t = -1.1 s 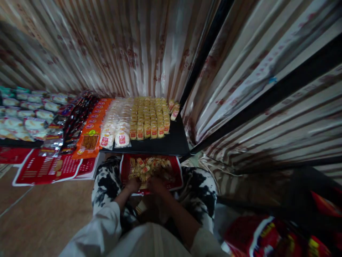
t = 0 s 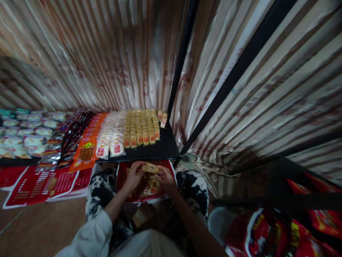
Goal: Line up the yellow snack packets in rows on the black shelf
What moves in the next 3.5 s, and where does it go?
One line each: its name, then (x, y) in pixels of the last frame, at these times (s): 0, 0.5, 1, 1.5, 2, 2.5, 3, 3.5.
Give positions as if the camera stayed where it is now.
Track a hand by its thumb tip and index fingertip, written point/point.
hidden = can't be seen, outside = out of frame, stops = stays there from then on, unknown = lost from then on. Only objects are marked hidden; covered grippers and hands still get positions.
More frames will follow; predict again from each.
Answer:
yellow snack packet with red label: (150, 168) (154, 168) (157, 157) (161, 138) (159, 137) (159, 137) (158, 137) (157, 135)
left hand: (141, 171)/(146, 164) (149, 164)/(149, 164) (154, 160)/(152, 158) (156, 152)/(159, 146) (154, 150)/(158, 141) (154, 149)/(157, 142) (158, 151)/(161, 144) (158, 150)/(161, 142)
right hand: (157, 175)/(156, 168) (159, 170)/(158, 170) (161, 157)/(163, 151) (162, 138)/(163, 132) (159, 138)/(161, 131) (159, 138)/(159, 132) (161, 138)/(159, 133) (164, 128)/(158, 127)

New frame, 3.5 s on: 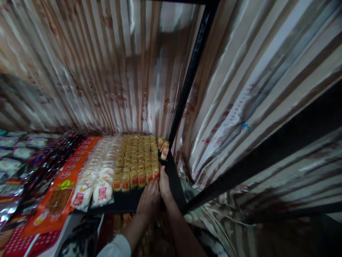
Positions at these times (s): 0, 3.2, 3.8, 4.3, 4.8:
left hand: (157, 195)/(161, 183) (158, 193)/(162, 181) (157, 192)/(161, 180) (164, 195)/(167, 181) (163, 197)/(164, 182)

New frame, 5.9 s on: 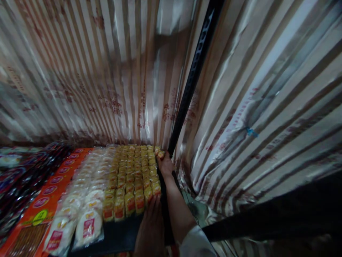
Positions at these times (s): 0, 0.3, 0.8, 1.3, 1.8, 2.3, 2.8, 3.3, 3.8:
yellow snack packet with red label: (171, 167) (171, 167) (171, 167) (171, 167) (169, 170) (166, 172) (164, 170) (159, 162) (159, 161)
left hand: (166, 223)/(166, 204) (163, 222)/(166, 204) (164, 222)/(166, 203) (161, 222)/(163, 203) stops
right hand: (159, 157)/(166, 151) (158, 157)/(163, 151) (158, 158)/(160, 152) (159, 159)/(159, 154) (167, 172)/(170, 167) (164, 174)/(168, 170) (163, 174)/(166, 166) (160, 167)/(161, 158) (159, 166)/(161, 159)

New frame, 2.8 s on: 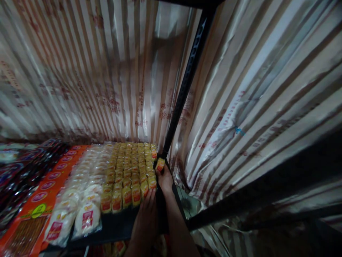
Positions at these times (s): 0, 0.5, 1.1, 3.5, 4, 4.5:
yellow snack packet with red label: (160, 165) (155, 158) (155, 158) (154, 160) stops
yellow snack packet with red label: hidden hidden hidden hidden (133, 246) outside
right hand: (159, 170)/(161, 162) (156, 163)/(157, 155) (155, 163)/(157, 156) unknown

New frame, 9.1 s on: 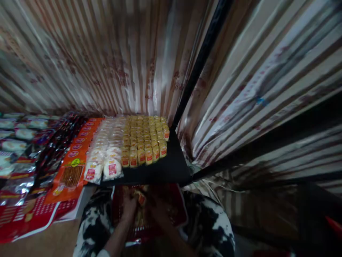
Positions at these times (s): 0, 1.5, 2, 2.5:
yellow snack packet with red label: (140, 198) (174, 133) hidden hidden
left hand: (137, 196)/(138, 191) (174, 144)/(177, 140) (176, 141)/(183, 133) (178, 152)/(180, 146)
right hand: (148, 200)/(147, 193) (174, 140)/(172, 134) (170, 141)/(167, 135) (176, 143)/(173, 137)

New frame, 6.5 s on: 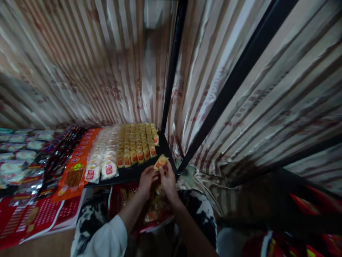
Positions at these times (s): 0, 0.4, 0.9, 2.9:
yellow snack packet with red label: (160, 162) (161, 145) (158, 143) (158, 143)
left hand: (155, 171)/(155, 167) (157, 163)/(161, 153) (155, 159)/(159, 151) (141, 220)/(143, 220)

